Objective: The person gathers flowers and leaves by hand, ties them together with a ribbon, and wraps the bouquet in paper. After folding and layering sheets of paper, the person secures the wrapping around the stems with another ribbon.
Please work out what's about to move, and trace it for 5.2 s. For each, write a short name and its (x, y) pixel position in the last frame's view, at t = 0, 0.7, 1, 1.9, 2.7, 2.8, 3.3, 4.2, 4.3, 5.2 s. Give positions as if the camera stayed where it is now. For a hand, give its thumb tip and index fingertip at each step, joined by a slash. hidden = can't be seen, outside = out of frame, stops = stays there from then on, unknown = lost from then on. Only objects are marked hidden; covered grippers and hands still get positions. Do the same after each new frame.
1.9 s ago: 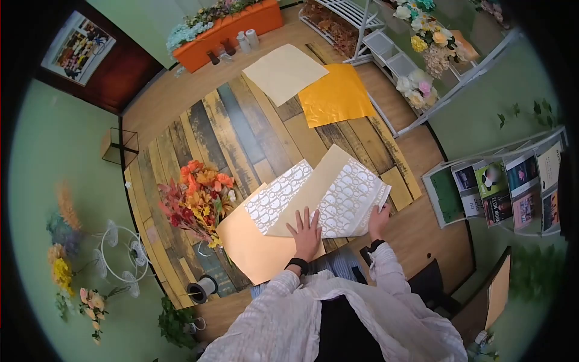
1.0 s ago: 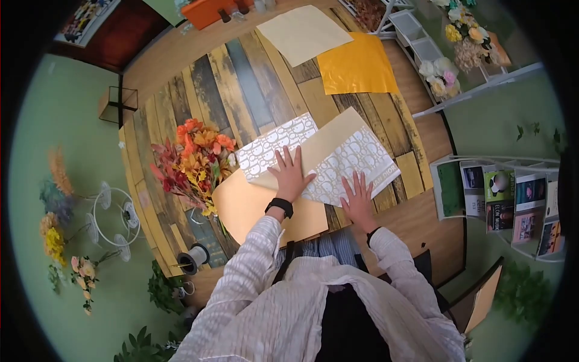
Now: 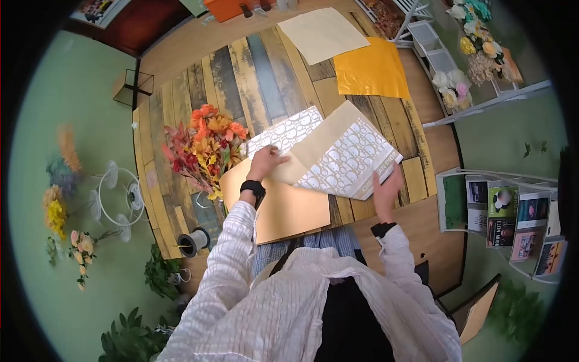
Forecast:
white and gold patterned wrapping paper: (326, 151) (329, 160) (328, 163) (325, 151) (321, 147) (321, 147) (324, 149) stops
left hand: (288, 159)/(275, 149) (283, 187)/(274, 187) (286, 188)/(278, 182) (298, 193)/(310, 180) (314, 184)/(314, 167) (316, 184)/(314, 167) (312, 179)/(308, 162) unknown
right hand: (374, 173)/(392, 163) (380, 191)/(373, 193) (368, 195)/(363, 201) (385, 173)/(395, 164) (321, 200)/(323, 178) (319, 201)/(320, 178) (316, 201)/(320, 179) (349, 196)/(349, 173) unknown

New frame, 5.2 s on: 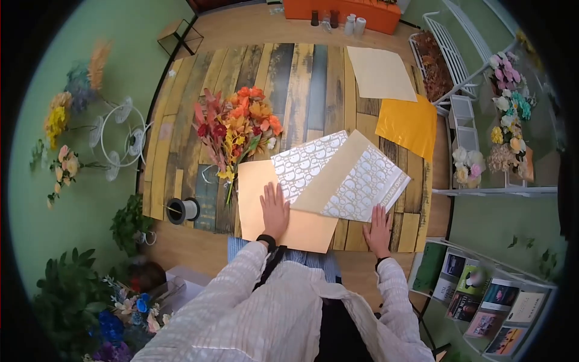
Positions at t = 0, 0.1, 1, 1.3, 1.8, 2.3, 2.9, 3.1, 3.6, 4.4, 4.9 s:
white and gold patterned wrapping paper: (342, 177) (342, 177) (407, 122) (356, 158) (347, 174) (349, 175) (394, 192) (398, 193) (378, 189) (372, 198) (388, 166)
folded peach paper: (285, 215) (285, 215) (285, 215) (285, 215) (285, 215) (279, 204) (294, 201) (308, 193) (349, 68) (331, 100) (331, 100)
left hand: (288, 202)/(278, 185) (283, 206)/(271, 189) (328, 209)/(332, 196) (305, 192)/(307, 191) (309, 210)/(308, 211) (302, 232)/(307, 211) (290, 239)/(304, 227) (294, 215)/(312, 195) (316, 100)/(326, 67) (279, 177)/(263, 157) (239, 177)/(229, 175)
right hand: (365, 225)/(377, 207) (361, 228)/(372, 207) (401, 166)/(401, 156) (365, 192)/(365, 183) (350, 205)/(346, 202) (350, 209)/(350, 206) (384, 225)/(387, 221) (383, 225)/(387, 221) (373, 223)/(377, 218) (367, 230)/(368, 227) (381, 219)/(388, 207)

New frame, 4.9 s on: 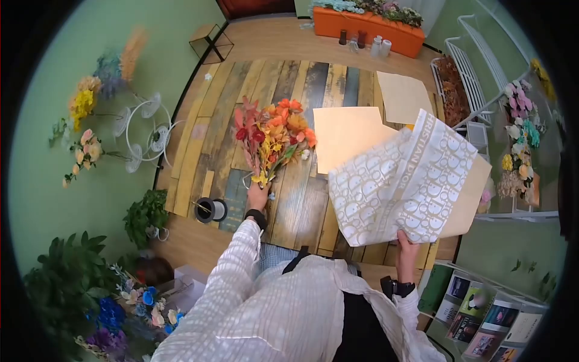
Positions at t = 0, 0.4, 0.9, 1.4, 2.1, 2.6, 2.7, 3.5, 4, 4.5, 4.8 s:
white and gold patterned wrapping paper: (409, 186) (362, 176) (357, 195) (356, 198) (349, 198) (368, 200) (368, 200) (364, 200) (360, 198) stops
orange and red flower bouquet: (271, 138) (263, 112) (358, 152) (358, 156) (360, 157) (363, 156) (363, 156) (365, 152) (361, 150) (361, 147) (362, 145)
left hand: (269, 185)/(259, 182) (269, 178)/(265, 184) (347, 206)/(341, 197) (344, 209)/(338, 209) (318, 214)/(319, 215) (351, 222)/(347, 218) (352, 221)/(348, 217) (340, 206)/(330, 200) (346, 214)/(333, 216) stops
right hand: (399, 232)/(406, 223) (358, 210)/(359, 206) (346, 218)/(345, 215) (348, 217)/(347, 215) (343, 218)/(347, 216) (344, 217)/(349, 219) (345, 218)/(349, 220) (345, 221)/(344, 219) (344, 221)/(346, 220) (370, 179)/(386, 173) (354, 166)/(361, 164)

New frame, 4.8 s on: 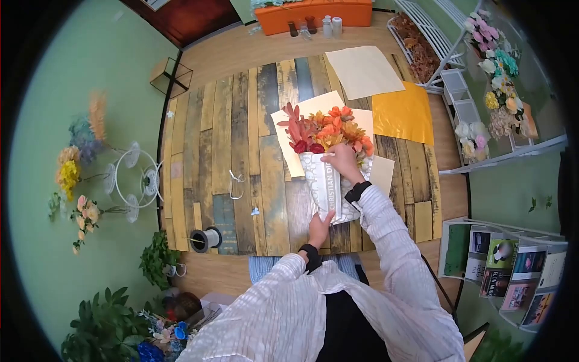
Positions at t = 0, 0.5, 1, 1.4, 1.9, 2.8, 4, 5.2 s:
white and gold patterned wrapping paper: (337, 187) (339, 186) (343, 183) (345, 183) (338, 183) (335, 179) (319, 196) (314, 191)
orange and red flower bouquet: (327, 134) (329, 133) (328, 134) (324, 134) (314, 134) (318, 131) (328, 150) (326, 146)
left hand: (333, 212)/(323, 214) (328, 209)/(323, 213) (331, 213)/(324, 216) (337, 213)/(328, 212) (325, 210)/(320, 205) (325, 209)/(308, 198) (293, 224)/(283, 204) (285, 221)/(287, 221)
right hand: (323, 159)/(330, 154) (347, 154)/(353, 151) (322, 204)/(332, 202) (324, 205)/(337, 196) (339, 219)/(338, 229) (318, 209)/(320, 212) (360, 184)/(355, 179) (302, 188)/(297, 178)

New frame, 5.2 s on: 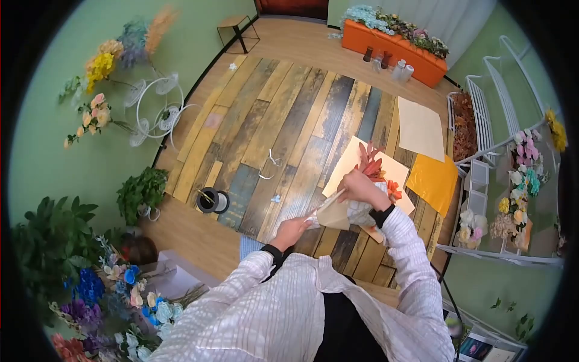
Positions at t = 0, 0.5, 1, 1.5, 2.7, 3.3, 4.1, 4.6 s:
white and gold patterned wrapping paper: (348, 208) (342, 202) (342, 197) (349, 184) (372, 152) (354, 144) (321, 140) (333, 140)
orange and red flower bouquet: (375, 176) (380, 177) (379, 187) (403, 157) (414, 74) (407, 78) (397, 84) (414, 106)
left hand: (310, 221)/(307, 222) (309, 217)/(304, 227) (301, 215)/(304, 229) (301, 211)/(305, 224) (348, 187)/(339, 173) (323, 179)/(310, 163) (297, 165)/(281, 147) (293, 164)/(279, 146)
right hand: (341, 200)/(340, 190) (333, 178)/(337, 173) (317, 244)/(316, 242) (311, 227)/(314, 211) (360, 182)/(361, 165) (363, 147)/(381, 138) (348, 150)/(370, 139) (370, 142)/(386, 149)

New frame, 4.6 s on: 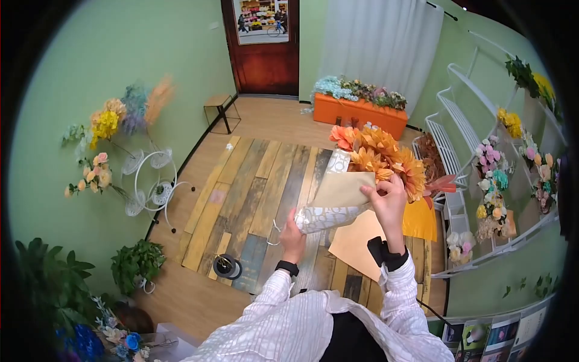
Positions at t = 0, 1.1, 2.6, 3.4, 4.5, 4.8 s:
white and gold patterned wrapping paper: (337, 197) (323, 198) (347, 216) (349, 205) (312, 247) (266, 222)
orange and red flower bouquet: (387, 161) (328, 148) (362, 163) (361, 148) (304, 185) (248, 168)
left hand: (303, 224)/(292, 210) (309, 229)/(305, 222) (329, 249)/(330, 253) (343, 248)/(340, 241) (313, 264)/(313, 257) (282, 247)/(281, 246)
right hand: (365, 191)/(376, 193) (383, 174)/(385, 168) (328, 216)/(329, 210) (333, 237)/(337, 223) (303, 268)/(306, 250) (285, 256)/(277, 241)

